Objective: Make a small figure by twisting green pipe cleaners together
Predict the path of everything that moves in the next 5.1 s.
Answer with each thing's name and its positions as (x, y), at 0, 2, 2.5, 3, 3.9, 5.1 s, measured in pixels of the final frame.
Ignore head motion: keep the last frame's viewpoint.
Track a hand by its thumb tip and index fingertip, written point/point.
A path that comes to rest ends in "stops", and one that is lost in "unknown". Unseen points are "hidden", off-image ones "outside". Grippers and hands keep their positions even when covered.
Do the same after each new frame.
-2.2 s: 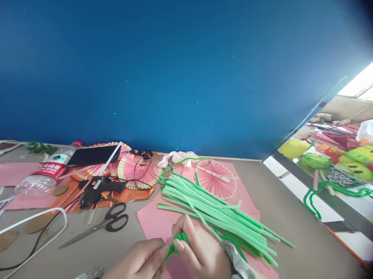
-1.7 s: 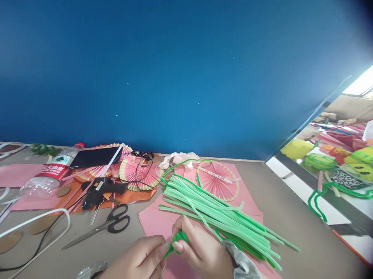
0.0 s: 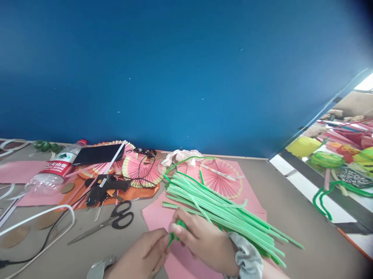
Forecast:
green pipe cleaner figure: (177, 231) (181, 210) (182, 211) (178, 211) (176, 207) (181, 214)
left hand: (170, 238)/(169, 251) (185, 213)/(181, 220) (186, 213)/(185, 217) (180, 210)/(182, 214) (175, 204)/(177, 213) (182, 208)/(181, 219)

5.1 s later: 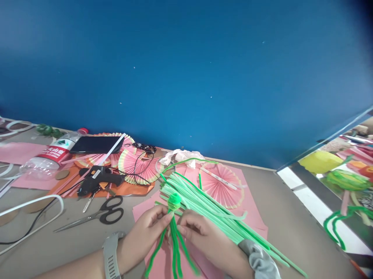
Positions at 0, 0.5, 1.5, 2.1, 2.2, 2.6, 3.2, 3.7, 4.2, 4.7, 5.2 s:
green pipe cleaner figure: (173, 218) (172, 218) (168, 213) (169, 213) (169, 213) (170, 209) (174, 214) (174, 215) (175, 216) (178, 213) (181, 206)
left hand: (174, 212)/(172, 223) (173, 212)/(168, 221) (173, 216)/(171, 222) (174, 214)/(169, 229) (175, 215)/(169, 229) (176, 215)/(178, 214) (176, 218)/(178, 221) (174, 216)/(176, 222) (174, 219)/(175, 226) (176, 220)/(177, 228) (177, 227)/(181, 225)
right hand: (178, 223)/(185, 237) (173, 235)/(184, 248) (172, 224)/(174, 236) (175, 224)/(183, 235) (176, 223)/(183, 234) (178, 218)/(183, 232) (178, 216)/(178, 233) (176, 218)/(184, 235) (175, 231)/(183, 238) (175, 224)/(184, 235) (179, 217)/(186, 228)

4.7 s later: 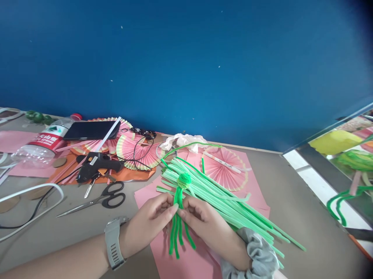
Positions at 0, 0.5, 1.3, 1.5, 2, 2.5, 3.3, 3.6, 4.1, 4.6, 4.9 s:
green pipe cleaner figure: (180, 197) (183, 191) (184, 190) (185, 190) (182, 188) (186, 196) (191, 202) (191, 201) (187, 205) (189, 200) (188, 201)
left hand: (178, 204)/(180, 212) (179, 210)/(184, 208) (182, 211)/(185, 207) (181, 210)/(184, 204) (182, 209)/(183, 201) (184, 219)/(191, 211) (192, 220)/(187, 240) (189, 213)/(196, 224) (191, 214)/(200, 216) (182, 206)/(186, 226) (185, 219)/(183, 234)
right hand: (177, 208)/(187, 218) (181, 201)/(189, 211) (182, 199)/(190, 208) (180, 199)/(189, 207) (180, 199)/(186, 205) (181, 199)/(181, 204) (192, 188)/(186, 206) (189, 189)/(184, 204) (184, 192)/(180, 204) (188, 188)/(187, 208) (188, 188)/(183, 207)

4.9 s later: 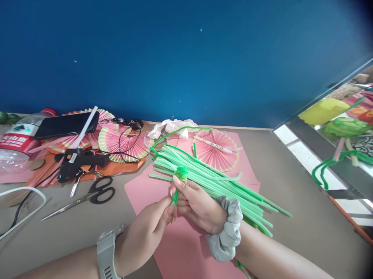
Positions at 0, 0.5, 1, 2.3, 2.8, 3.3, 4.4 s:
green pipe cleaner figure: (178, 188) (178, 178) (185, 177) (188, 169) (184, 173) (187, 168) (185, 166)
left hand: (175, 205)/(175, 219) (171, 196)/(174, 217) (175, 199)/(184, 214) (174, 201)/(180, 202) (175, 203)/(176, 213) (178, 207)/(182, 201) (171, 197)/(171, 213)
right hand: (176, 174)/(173, 193) (170, 187)/(165, 196) (174, 184)/(172, 196) (181, 172)/(179, 184) (173, 178)/(177, 189) (178, 172)/(180, 185) (177, 170)/(179, 182)

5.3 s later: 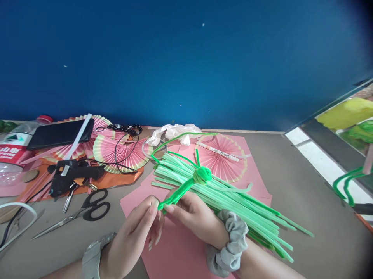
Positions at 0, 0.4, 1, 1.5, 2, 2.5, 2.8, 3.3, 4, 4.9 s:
green pipe cleaner figure: (188, 185) (183, 179) (184, 177) (182, 177) (179, 178) (170, 175) (172, 178) (170, 184) (169, 170) (154, 197)
left hand: (156, 204)/(154, 227) (160, 207)/(160, 230) (161, 208)/(163, 230) (161, 208)/(161, 230) (166, 213)/(164, 232) (164, 210)/(163, 227) (168, 218)/(161, 234) (167, 233)/(173, 239) (157, 213)/(164, 213) (151, 210)/(157, 233)
right hand: (165, 208)/(161, 207) (167, 206)/(165, 204) (172, 200)/(171, 202) (171, 200)/(170, 203) (166, 207)/(167, 209) (174, 194)/(173, 198) (174, 194)/(174, 199) (172, 205)/(174, 209) (181, 204)/(173, 203) (163, 229)/(165, 231)

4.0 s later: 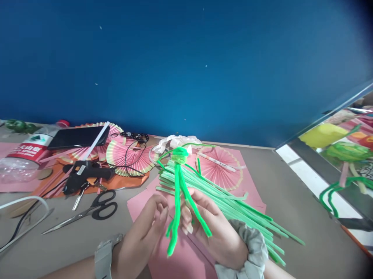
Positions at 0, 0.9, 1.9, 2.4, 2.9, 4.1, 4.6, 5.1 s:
green pipe cleaner figure: (178, 172) (167, 193) (166, 204) (169, 210) (171, 205) (173, 207) (172, 207) (171, 210)
left hand: (165, 211)/(171, 213) (165, 203)/(167, 226) (162, 202)/(166, 214) (163, 205)/(167, 219) (166, 206)/(165, 221) (167, 210)/(165, 220) (164, 196)/(162, 207) (172, 214)/(174, 216)
right hand: (189, 200)/(181, 201) (174, 220)/(175, 223) (171, 219)/(173, 226) (174, 210)/(174, 219) (172, 211)/(178, 228) (165, 216)/(161, 214) (168, 214)/(161, 220) (170, 218)/(167, 226)

